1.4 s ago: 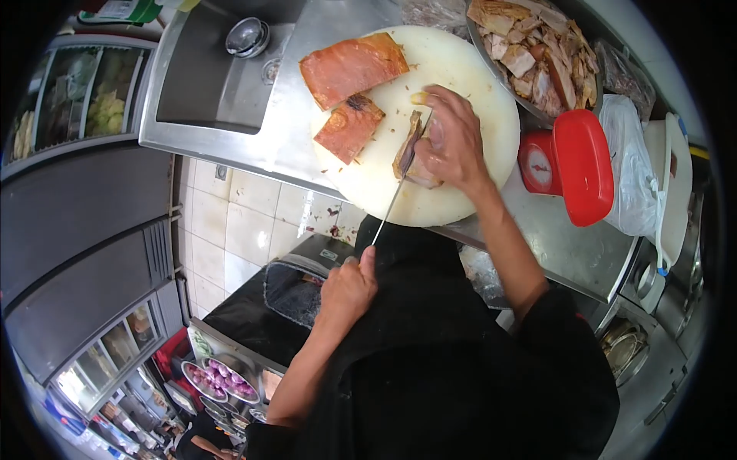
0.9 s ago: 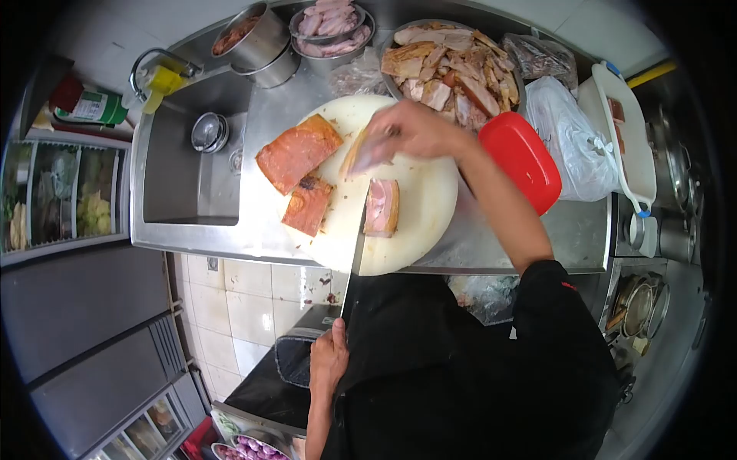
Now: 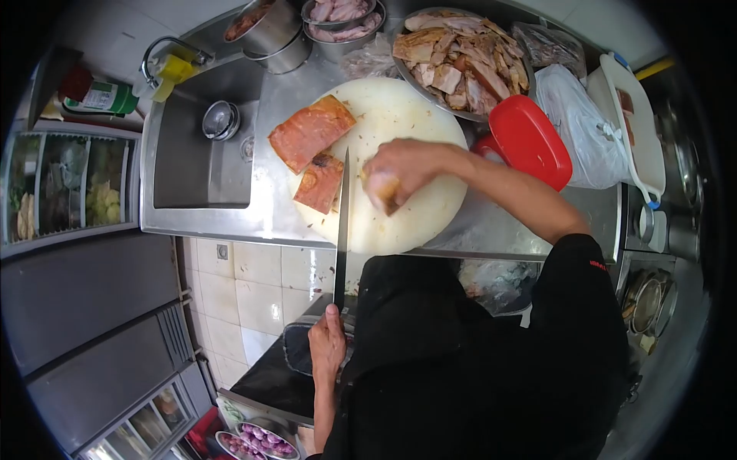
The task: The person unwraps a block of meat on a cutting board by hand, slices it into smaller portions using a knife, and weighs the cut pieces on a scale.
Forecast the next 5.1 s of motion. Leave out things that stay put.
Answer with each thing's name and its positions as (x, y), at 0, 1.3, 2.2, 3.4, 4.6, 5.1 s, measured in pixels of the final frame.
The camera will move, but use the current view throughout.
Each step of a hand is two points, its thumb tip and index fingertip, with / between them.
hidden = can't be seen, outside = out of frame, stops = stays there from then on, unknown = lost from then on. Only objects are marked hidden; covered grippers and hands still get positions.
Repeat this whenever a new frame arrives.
long kitchen knife with yellow handle: (342, 244) (325, 269) (316, 269) (315, 260) (317, 266) (320, 267)
small pink pork belly block: (386, 192) (531, 141) stops
left hand: (329, 305)/(339, 331) (305, 325)/(314, 347) (298, 326)/(312, 341) (297, 320)/(310, 338) (300, 323)/(313, 342) (303, 325)/(314, 345)
right hand: (407, 203)/(372, 175) (523, 151)/(540, 110) (537, 132)/(566, 104) (538, 125)/(558, 99) (535, 127)/(551, 107) (522, 137)/(541, 98)

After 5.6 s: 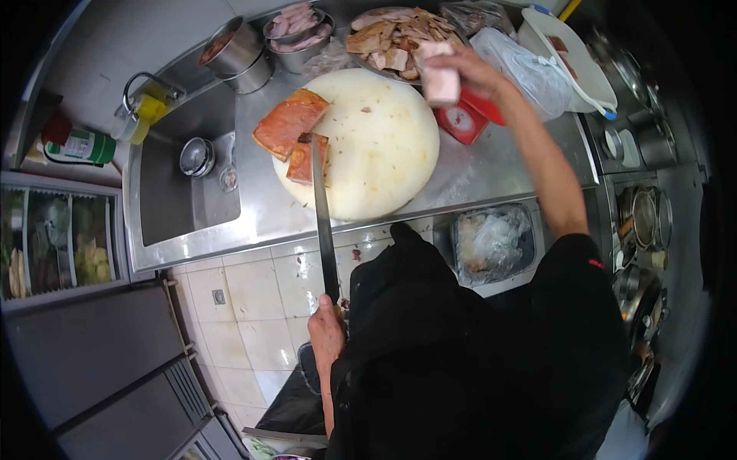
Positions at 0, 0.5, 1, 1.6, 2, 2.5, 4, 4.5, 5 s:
long kitchen knife with yellow handle: (324, 228) (337, 203) (359, 173) (363, 176) (360, 156) (357, 128) (350, 200) (322, 214) (311, 223)
small pink pork belly block: (439, 75) (370, 148) (370, 146) (370, 143) (370, 143) (372, 143) (371, 149) (368, 150) (383, 135)
thin pale pink pork slice: hidden hidden hidden hidden hidden (355, 141) (380, 40) (397, 36) (397, 36)
left hand: (321, 296)/(338, 321) (336, 259)/(352, 287) (361, 227)/(366, 259) (359, 231)/(365, 263) (360, 201)/(363, 235) (356, 168)/(363, 203) (346, 260)/(359, 295) (324, 284)/(343, 315) (314, 297)/(334, 327)
right hand: (428, 64)/(420, 54) (370, 133)/(370, 115) (367, 142)/(365, 121) (367, 141)/(372, 113) (368, 142)/(371, 118) (368, 139)/(370, 120) (383, 37)/(387, 35) (383, 148)/(367, 133) (390, 156)/(383, 121)

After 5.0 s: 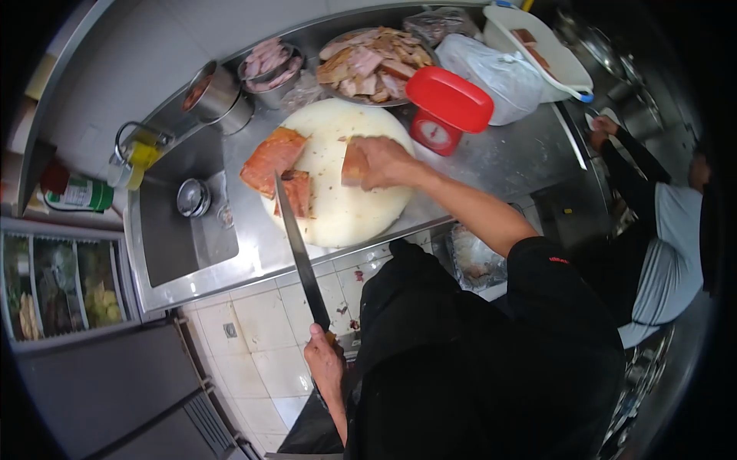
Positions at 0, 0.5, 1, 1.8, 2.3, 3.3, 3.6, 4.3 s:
long kitchen knife with yellow handle: (301, 255) (315, 251) (318, 257) (324, 162) (350, 139) (251, 235) (245, 294) (253, 295)
small pink pork belly block: (358, 163) (445, 94) (447, 102) (511, 18) (541, 61) hidden hidden hidden
small pork block with dark-spotted orange skin: (295, 193) (295, 193) (295, 193) (295, 193) (295, 193) (295, 193) (296, 205) (394, 86)
left hand: (311, 324)/(334, 349) (314, 319)/(331, 345) (320, 321)/(339, 346) (350, 227)/(335, 234) (370, 171)/(369, 193) (272, 289)/(303, 311) (273, 347)/(305, 358) (269, 343)/(298, 357)
right hand: (366, 183)/(356, 150) (445, 112)/(444, 73) (445, 101)/(457, 58) (513, 24)/(518, 13) (539, 47)/(542, 58) (365, 115)/(329, 91) (308, 205)/(283, 198) (407, 109)/(399, 70)

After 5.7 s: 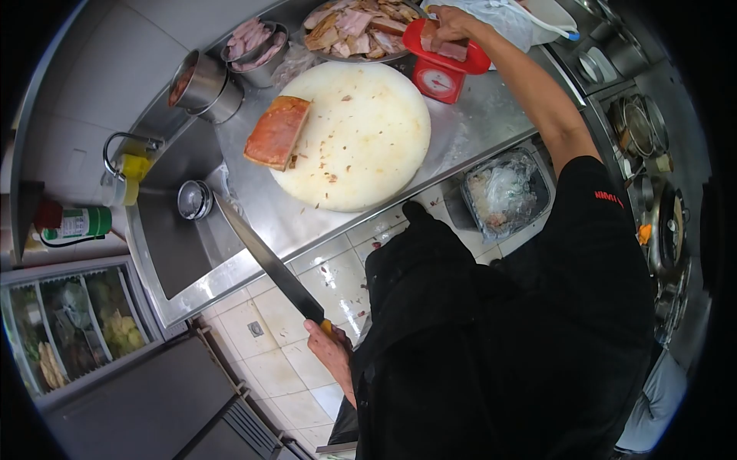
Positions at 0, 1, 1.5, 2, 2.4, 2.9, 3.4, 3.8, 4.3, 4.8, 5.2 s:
long kitchen knife with yellow handle: (276, 270) (278, 246) (338, 197) (350, 176) (354, 178) (348, 159) (354, 170) (349, 163) (354, 207) (351, 217) (341, 216)
small pork block with dark-spotted orange skin: (443, 43) (351, 74) (353, 147) (354, 147) (353, 146) (353, 147) (357, 148) (355, 146) (356, 153) stops
thin pork slice with ragged brown crust: hidden hidden hidden hidden hidden (343, 156) (343, 156) (343, 156) (326, 170) (316, 73) outside
left hand: (299, 320)/(332, 331) (300, 299)/(333, 317) (351, 257)/(374, 282) (369, 225)/(386, 258) (372, 227)/(387, 261) (368, 207)/(383, 237) (370, 214)/(387, 247) (374, 205)/(382, 237) (369, 255)/(379, 286) (367, 276)/(386, 306) (363, 270)/(385, 299)
right hand: (435, 40)/(428, 26) (362, 84)/(346, 54) (356, 141)/(349, 111) (347, 140)/(341, 115) (346, 143)/(341, 117) (346, 141)/(342, 119) (346, 139)/(342, 120) (343, 135)/(339, 115) (337, 152)/(316, 165) (321, 73)/(305, 70) outside

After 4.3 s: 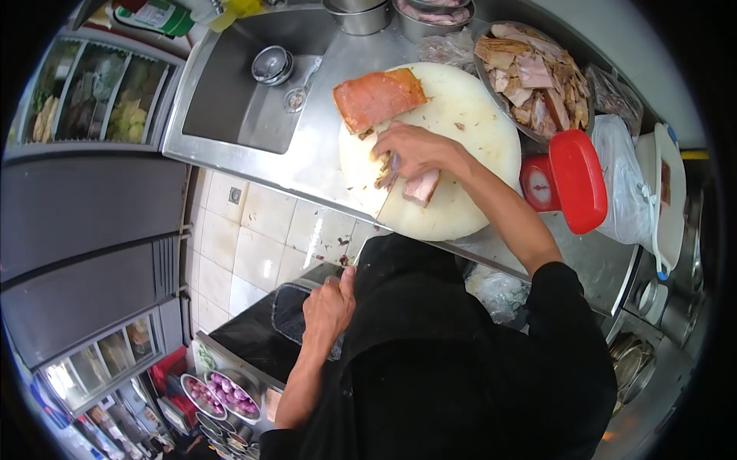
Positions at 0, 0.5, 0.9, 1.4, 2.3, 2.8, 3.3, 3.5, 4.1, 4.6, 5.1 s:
long kitchen knife with yellow handle: (375, 221) (367, 224) (361, 216) (355, 209) (317, 206) (308, 211) (330, 196) (354, 182) (374, 133) (431, 151) (299, 183)
small pork block with dark-spotted orange skin: (421, 186) (421, 186) (421, 186) (421, 186) (564, 141) (577, 171) (579, 177) (573, 170) (670, 219) hidden hidden
thin pork slice with ragged brown crust: (386, 168) (457, 92) (604, 94) hidden hidden hidden hidden hidden hidden hidden hidden
left hand: (349, 270)/(337, 291) (333, 285)/(328, 310) (335, 278)/(332, 304) (329, 271)/(329, 301) (290, 264)/(295, 292) (279, 264)/(283, 289) (292, 257)/(295, 282) (318, 242)/(317, 271) (359, 199)/(359, 206) (431, 199)/(420, 235) (307, 264)/(333, 291)
right hand: (407, 167)/(382, 158) (460, 102)/(450, 81) (603, 93)/(601, 87) (468, 194)/(436, 157) (554, 169)/(580, 134) (565, 190)/(596, 161) (572, 187)/(606, 162) (561, 186)/(584, 162) (678, 207)/(674, 212) (677, 176)/(687, 197) (476, 114)/(455, 54)

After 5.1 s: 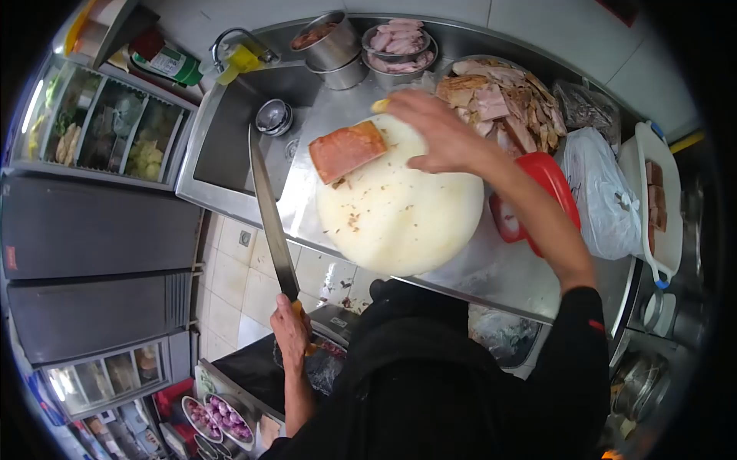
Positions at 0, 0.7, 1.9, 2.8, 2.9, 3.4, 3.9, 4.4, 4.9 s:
long kitchen knife with yellow handle: (273, 228) (271, 259) (345, 223) (353, 221) (350, 234) (353, 237) (347, 236) (297, 221) (294, 245)
large pork slab with orange skin: (347, 151) (374, 194) (395, 194) (391, 195) (392, 197) (391, 199) (402, 182) (401, 208) (401, 208)
small brown pork trimming: hidden hidden hidden hidden hidden (315, 196) (315, 196) (344, 162) (480, 94)
left hand: (277, 293)/(303, 319) (262, 311)/(276, 333) (318, 273)/(316, 295) (329, 274)/(324, 295) (327, 286)/(321, 307) (332, 278)/(329, 290) (322, 279)/(320, 301) (279, 274)/(293, 302) (280, 293)/(294, 323)
right hand: (413, 157)/(384, 107) (378, 227)/(385, 175) (377, 208)/(388, 183) (377, 202)/(386, 188) (380, 203)/(386, 189) (376, 203)/(386, 189) (387, 183)/(391, 165) (350, 184)/(352, 151) (470, 98)/(489, 86)

